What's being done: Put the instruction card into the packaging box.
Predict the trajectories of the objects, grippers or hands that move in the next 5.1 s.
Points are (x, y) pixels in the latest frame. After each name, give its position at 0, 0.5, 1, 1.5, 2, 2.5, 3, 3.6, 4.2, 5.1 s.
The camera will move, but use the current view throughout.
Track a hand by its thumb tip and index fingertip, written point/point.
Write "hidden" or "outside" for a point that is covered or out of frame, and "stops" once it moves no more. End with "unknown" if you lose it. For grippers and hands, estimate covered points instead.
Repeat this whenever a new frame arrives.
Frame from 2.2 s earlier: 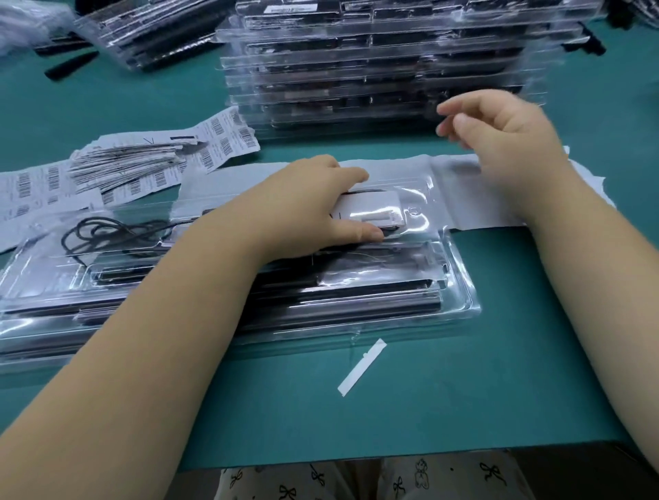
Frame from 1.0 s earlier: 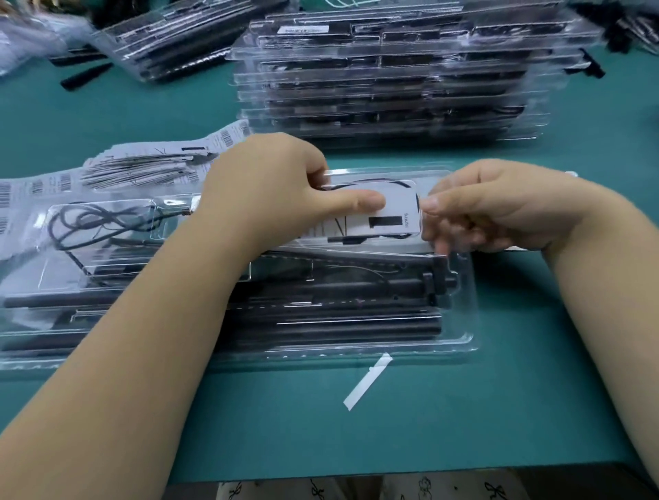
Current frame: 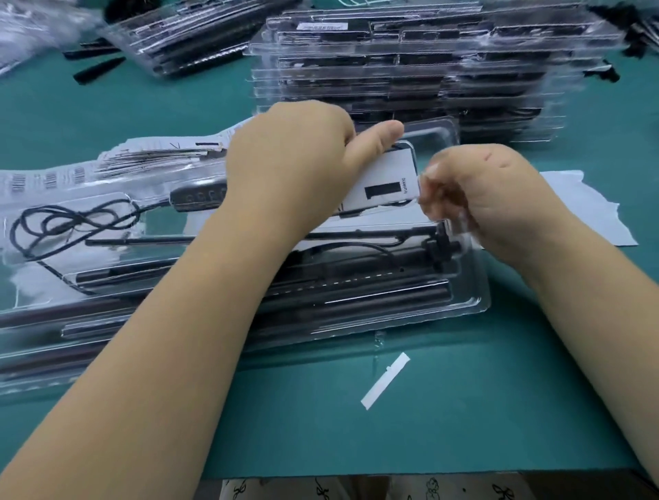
clear plastic package with black lamp parts and card: (232, 256) (231, 256) (236, 253) (382, 216) (438, 215) (432, 215) (430, 238) (438, 238) (437, 250) (433, 248)
white instruction card: (369, 183) (370, 184) (369, 181) (490, 156) (538, 160) (525, 166) (529, 177) (536, 193) (565, 183) (549, 186)
left hand: (401, 111)/(330, 167) (398, 108)/(328, 168) (362, 109)/(333, 130) (222, 121)/(200, 154) (260, 199)/(269, 165) (253, 200)/(273, 177) (259, 218)/(284, 202) (284, 197)/(284, 207) (393, 192)/(394, 172) (390, 193)/(393, 178)
right hand: (425, 176)/(416, 207) (415, 168)/(417, 201) (425, 170)/(421, 191) (543, 146)/(544, 151) (600, 154)/(610, 154) (569, 142)/(582, 147) (425, 209)/(424, 182) (416, 187)/(424, 194) (401, 195)/(392, 184) (435, 150)/(411, 182)

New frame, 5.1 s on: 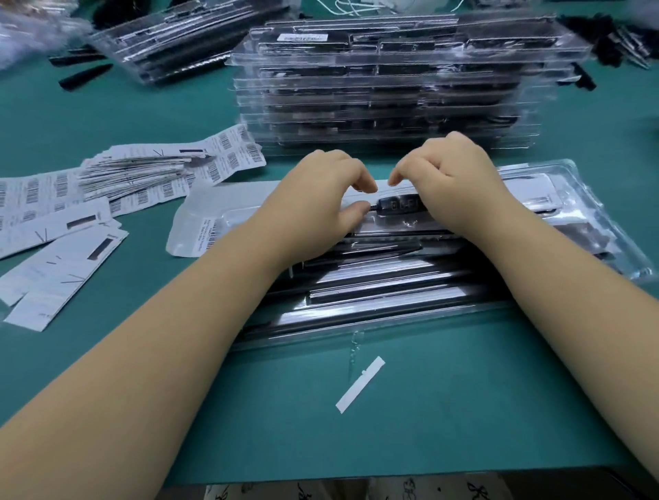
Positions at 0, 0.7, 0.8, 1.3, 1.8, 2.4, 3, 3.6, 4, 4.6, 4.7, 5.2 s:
white instruction card: (520, 193) (518, 194) (519, 195) (521, 196) (529, 196) (539, 196) (536, 199) (533, 198) hidden hidden hidden hidden
left hand: (369, 199)/(373, 185) (372, 201)/(376, 188) (372, 201)/(377, 189) (373, 200)/(375, 189) (373, 203)/(393, 191) (365, 205)/(378, 186) (363, 206)/(381, 190) (367, 206)/(394, 183) (369, 207)/(404, 196) (407, 255)/(413, 199) (408, 258)/(417, 201) (346, 200)/(335, 198)
right hand: (411, 158)/(391, 189) (410, 160)/(395, 185) (410, 162)/(396, 186) (390, 184)/(381, 185) (390, 204)/(389, 199) (423, 153)/(396, 155) (406, 160)/(407, 183) (401, 166)/(392, 188) (398, 206)/(384, 184) (414, 194)/(419, 192) (414, 197)/(418, 197) (408, 188)/(423, 199)

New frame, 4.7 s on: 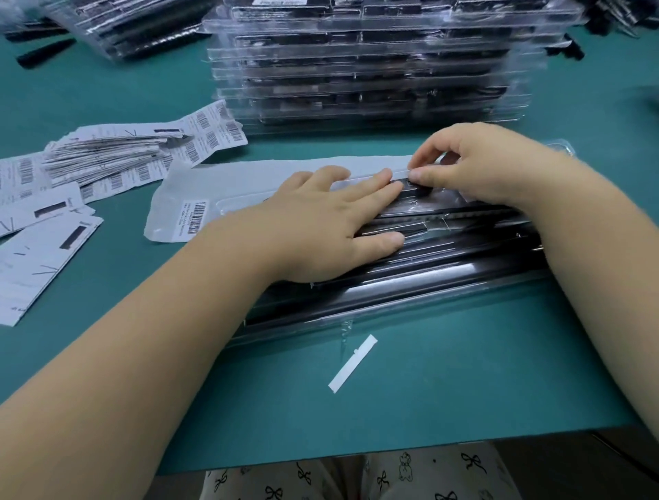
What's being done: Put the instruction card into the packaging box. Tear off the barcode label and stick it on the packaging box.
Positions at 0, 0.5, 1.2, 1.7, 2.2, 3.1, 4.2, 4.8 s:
clear plastic package with black lamp parts and card: (410, 237) (410, 238) (411, 243) (428, 226) (384, 73) (401, 202) (400, 203) (455, 191)
white barcode label: (192, 218) (192, 218) (192, 218) (192, 218) (192, 218) (192, 218) (192, 218) (207, 191)
long white label backing sheet: (360, 170) (360, 170) (360, 170) (360, 170) (360, 170) (360, 170) (375, 195) (259, 191)
left hand: (398, 234)/(405, 177) (333, 177)/(322, 176) (236, 218)/(235, 214) (233, 174)/(238, 165) (146, 28)/(182, 64) (278, 194)/(275, 152) (200, 147)/(168, 163) (196, 171)/(211, 180)
right hand: (402, 173)/(407, 173) (396, 163)/(412, 175) (397, 202)/(402, 176) (421, 191)/(417, 163) (448, 84)/(451, 60) (418, 225)/(421, 201) (469, 183)/(457, 137) (487, 153)/(482, 130)

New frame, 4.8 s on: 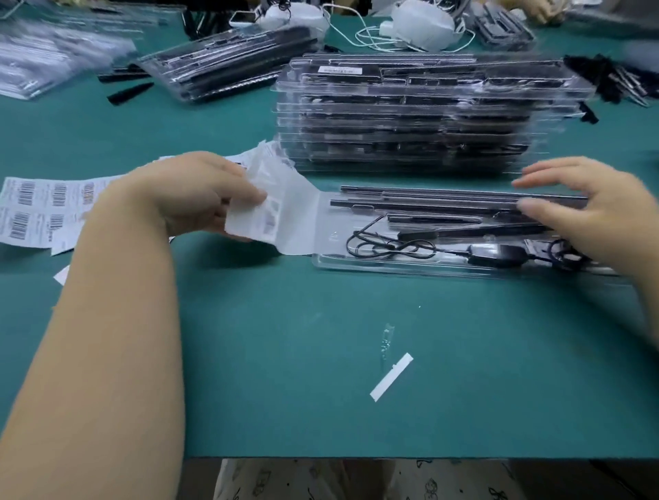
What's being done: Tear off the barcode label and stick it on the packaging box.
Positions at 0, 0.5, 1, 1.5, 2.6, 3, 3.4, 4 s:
white barcode label: (268, 216) (278, 211) (275, 214) (276, 215) (274, 217) (283, 210) (278, 211) (365, 168)
long white label backing sheet: (335, 222) (289, 235) (286, 237) (291, 240) (296, 241) (309, 239) (302, 237) (260, 215)
left hand: (260, 199)/(272, 207) (261, 178)/(272, 187) (269, 172)/(268, 182) (289, 179)/(287, 197) (259, 186)/(261, 192) (278, 176)/(267, 192) (266, 175)/(269, 182) (261, 137)/(265, 140)
right hand: (512, 202)/(508, 182) (271, 190)/(275, 182) (276, 188)/(282, 185) (283, 188)/(276, 181) (295, 196)/(282, 188) (287, 183)/(286, 187) (286, 179)/(285, 184) (363, 158)/(374, 166)

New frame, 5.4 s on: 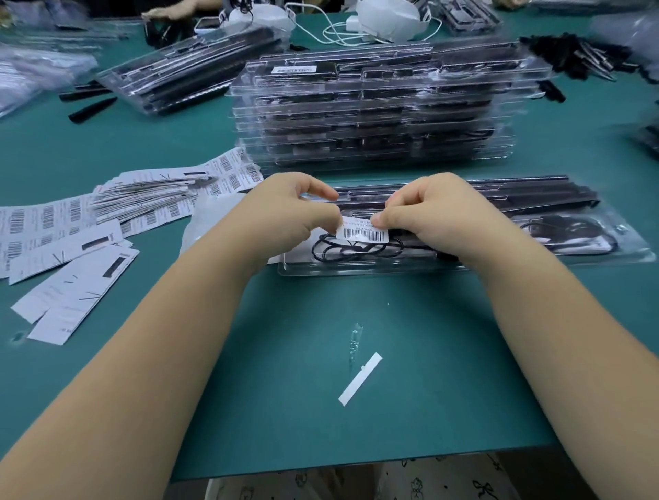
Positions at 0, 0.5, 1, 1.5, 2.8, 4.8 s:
clear plastic package with black lamp parts and card: (453, 225) (453, 225) (453, 225) (453, 225) (444, 224) (394, 34)
white barcode label: (362, 231) (362, 239) (361, 239) (355, 239) (351, 237) (285, 17)
left hand: (343, 222)/(342, 198) (340, 224)/(340, 192) (344, 210)/(316, 200) (348, 222)/(341, 192) (320, 223)/(271, 224) (217, 70)/(220, 72)
right hand: (362, 218)/(381, 232) (361, 226)/(389, 243) (362, 217)/(382, 202) (357, 229)/(367, 226) (515, 172)/(520, 191) (562, 12)/(560, 19)

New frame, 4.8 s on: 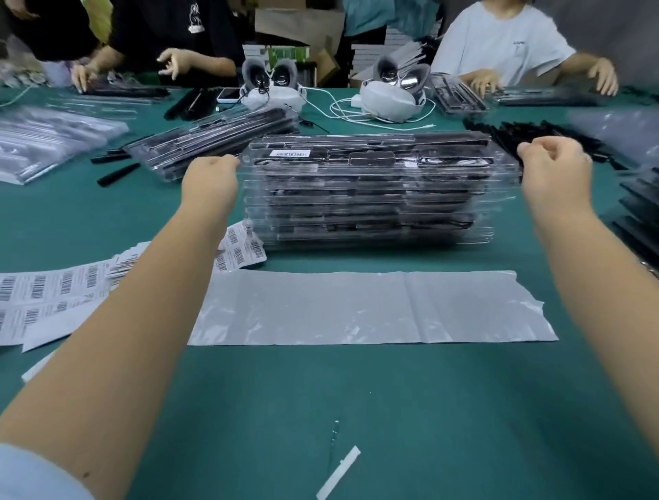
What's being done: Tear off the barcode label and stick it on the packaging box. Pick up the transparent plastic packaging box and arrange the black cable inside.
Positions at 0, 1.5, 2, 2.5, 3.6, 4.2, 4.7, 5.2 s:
clear plastic package with black lamp parts and card: (381, 157) (348, 162) (348, 162) (348, 162) (341, 152) (372, 154) stops
white barcode label: (290, 154) (263, 159) (263, 159) hidden (258, 143) (291, 153) stops
clear plastic package with black lamp parts: hidden (626, 320) (565, 327) (290, 301) (372, 352) (372, 352) (372, 352) (356, 360)
bundled black USB cable: hidden hidden outside (573, 426) (491, 271) (491, 271) (482, 263) (442, 249)
left hand: (232, 165)/(235, 169) outside (526, 348)/(522, 277) (220, 345)/(215, 321) (193, 136)/(182, 149) (239, 161)/(237, 165) (320, 222)/(322, 220) (331, 291)/(325, 281)
right hand: (523, 141)/(524, 140) outside outside outside (480, 139)/(518, 129) (505, 163)/(495, 173) (482, 270)/(507, 289) (451, 249)/(444, 264)

